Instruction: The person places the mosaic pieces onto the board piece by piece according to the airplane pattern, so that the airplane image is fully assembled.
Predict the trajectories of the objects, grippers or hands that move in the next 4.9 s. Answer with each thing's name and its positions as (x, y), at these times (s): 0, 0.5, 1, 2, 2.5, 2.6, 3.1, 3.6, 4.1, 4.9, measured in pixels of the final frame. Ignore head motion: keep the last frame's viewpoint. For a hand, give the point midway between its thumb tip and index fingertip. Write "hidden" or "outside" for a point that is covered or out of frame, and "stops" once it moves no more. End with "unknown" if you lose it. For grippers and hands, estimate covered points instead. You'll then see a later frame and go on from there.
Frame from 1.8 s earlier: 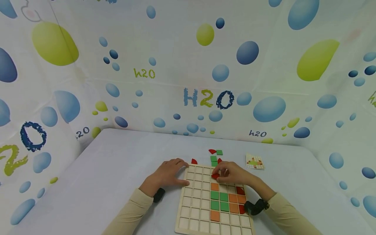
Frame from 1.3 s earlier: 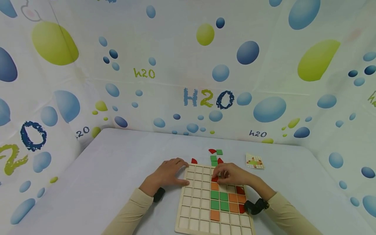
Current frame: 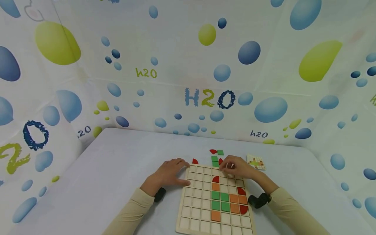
red quarter-circle tile: (221, 161) (221, 161) (221, 162) (225, 162) (223, 164) (222, 165) (221, 171) (218, 178) (215, 188) (213, 207)
right hand: (217, 169) (217, 164) (216, 163) (219, 164) (218, 164) (218, 166) (216, 172) (214, 179) (210, 189) (207, 208)

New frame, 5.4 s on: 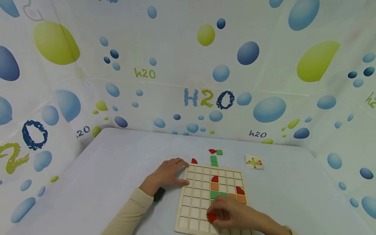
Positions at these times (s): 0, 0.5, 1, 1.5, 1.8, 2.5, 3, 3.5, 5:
red quarter-circle tile: (211, 217) (213, 227) stops
right hand: (205, 220) (207, 231) (209, 230) (207, 228) (207, 228) (210, 213) (210, 201) (210, 194) (211, 167)

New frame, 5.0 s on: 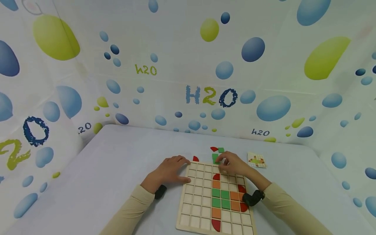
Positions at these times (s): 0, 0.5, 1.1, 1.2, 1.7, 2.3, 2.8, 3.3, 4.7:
green square tile: (216, 161) (216, 162) (213, 161) (213, 161) (213, 161) (213, 161) (214, 162) (215, 165) (209, 183)
right hand: (213, 165) (210, 164) (211, 161) (211, 161) (210, 161) (210, 160) (211, 160) (212, 163) (205, 180)

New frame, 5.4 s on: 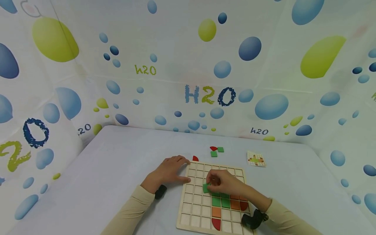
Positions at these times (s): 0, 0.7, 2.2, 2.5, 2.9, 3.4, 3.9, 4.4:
right hand: (203, 186) (202, 192) (208, 170) (209, 163) stops

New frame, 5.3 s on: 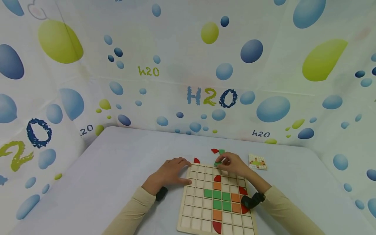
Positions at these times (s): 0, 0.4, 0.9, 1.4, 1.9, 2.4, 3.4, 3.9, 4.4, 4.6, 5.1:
green square tile: (217, 164) (215, 170) (213, 177) (210, 186) (209, 193) (208, 201) stops
right hand: (213, 165) (210, 169) (208, 177) (204, 186) (203, 195) (203, 204) (201, 204) (203, 193) (209, 182) (210, 178) (214, 168)

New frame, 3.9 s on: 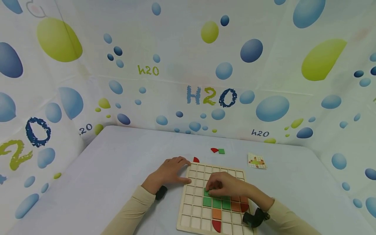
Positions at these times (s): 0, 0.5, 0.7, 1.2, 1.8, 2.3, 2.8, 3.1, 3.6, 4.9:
green square tile: (222, 151) (222, 151) (222, 151) (222, 151) (222, 151) (221, 151) (222, 155) (222, 158) (221, 161) (212, 171)
right hand: (203, 192) (208, 181) (210, 177) (214, 167) (218, 159) (216, 155) (216, 157) (216, 160) (215, 162) (206, 173)

